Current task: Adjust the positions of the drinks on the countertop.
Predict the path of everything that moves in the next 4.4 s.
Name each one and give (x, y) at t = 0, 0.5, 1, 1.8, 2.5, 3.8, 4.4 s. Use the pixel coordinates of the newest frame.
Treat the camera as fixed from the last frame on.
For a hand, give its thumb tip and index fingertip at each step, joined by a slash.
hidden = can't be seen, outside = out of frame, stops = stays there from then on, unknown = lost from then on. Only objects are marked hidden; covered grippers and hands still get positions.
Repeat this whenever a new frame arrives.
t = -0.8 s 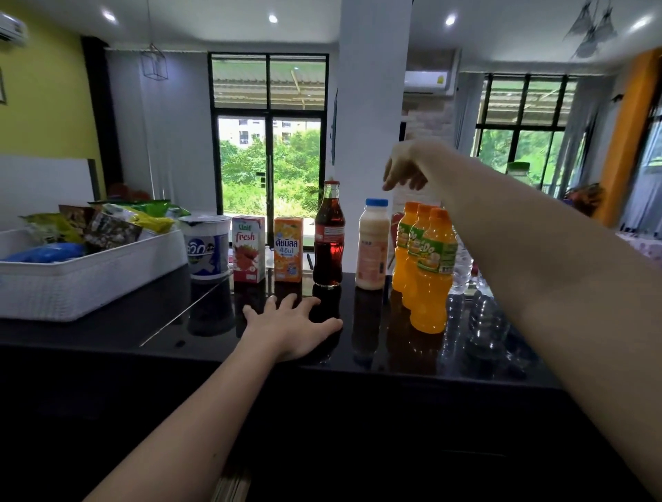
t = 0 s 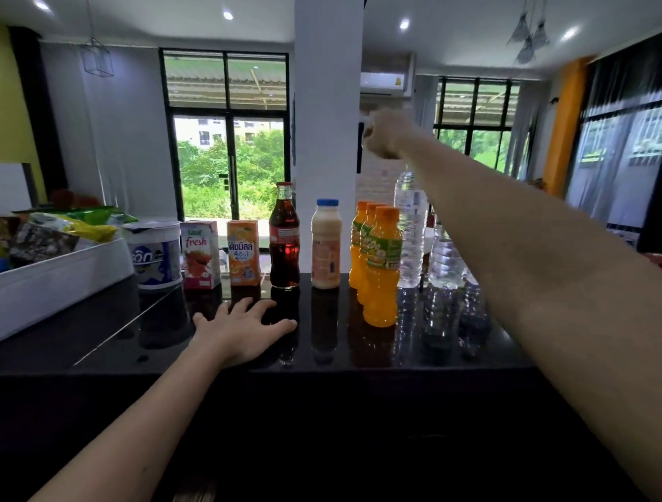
clear water bottle with white cap: (410, 230) (410, 230) (417, 224) (405, 224) (398, 222) stops
water bottle with green label and cap: (446, 252) (446, 252) (446, 252) (446, 252) (459, 226) (443, 226) (443, 226)
left hand: (295, 319)/(273, 297) (299, 305)/(269, 291) stops
right hand: (369, 138)/(374, 140) (427, 153)/(426, 144) (403, 164)/(398, 162) (398, 163)/(401, 162) (450, 153)/(446, 159) (512, 195)/(528, 185) (468, 267)/(493, 253)

